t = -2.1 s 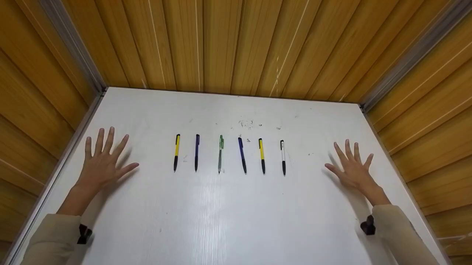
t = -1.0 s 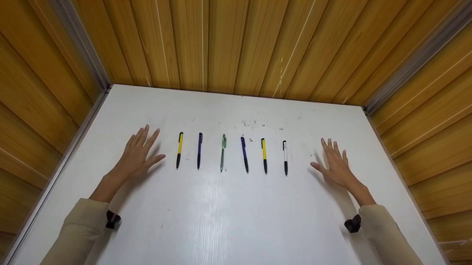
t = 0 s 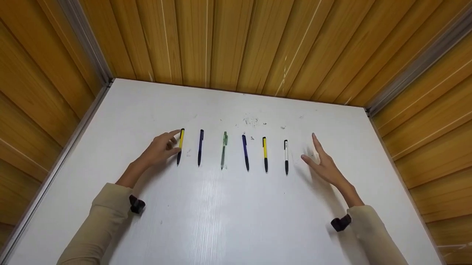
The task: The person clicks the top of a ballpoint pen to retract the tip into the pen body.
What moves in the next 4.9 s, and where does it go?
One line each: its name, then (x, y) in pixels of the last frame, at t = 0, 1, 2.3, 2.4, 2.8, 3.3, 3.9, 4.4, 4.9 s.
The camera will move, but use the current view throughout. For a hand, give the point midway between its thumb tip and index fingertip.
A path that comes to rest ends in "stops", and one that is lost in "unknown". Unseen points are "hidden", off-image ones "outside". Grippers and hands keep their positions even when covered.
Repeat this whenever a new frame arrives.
yellow and black pen: (181, 146) (184, 147) (181, 144) (182, 143) (188, 141) (199, 138) (204, 143) (212, 144) (219, 148)
left hand: (184, 142) (191, 145) (186, 140) (186, 139) (193, 138) (205, 137) (211, 141) (219, 142) (225, 146)
right hand: (312, 147) (312, 141) (301, 138) (296, 139) (280, 139) (262, 141) (252, 139) (243, 139) (232, 143)

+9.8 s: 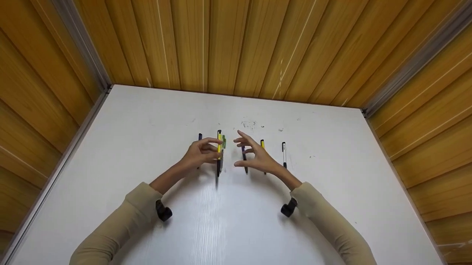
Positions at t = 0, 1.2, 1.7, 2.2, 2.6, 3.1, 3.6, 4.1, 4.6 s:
yellow and black pen: (219, 154) (180, 149) (180, 152) stops
left hand: (225, 152) (186, 151) (185, 153) (184, 153) (181, 144) (202, 147) (206, 150) (204, 145) (213, 146)
right hand: (240, 150) (286, 145) (285, 146) (284, 147) (285, 147) (284, 149) (283, 149) (281, 149) (266, 149)

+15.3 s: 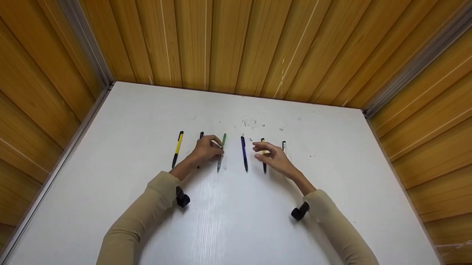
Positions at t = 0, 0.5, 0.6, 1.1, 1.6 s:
translucent green pen: (221, 152) (222, 147) (223, 147) (230, 149) (231, 151)
left hand: (227, 152) (227, 148) (228, 147) (236, 151) (237, 151)
right hand: (259, 153) (257, 152) (257, 151) (246, 150) (239, 150)

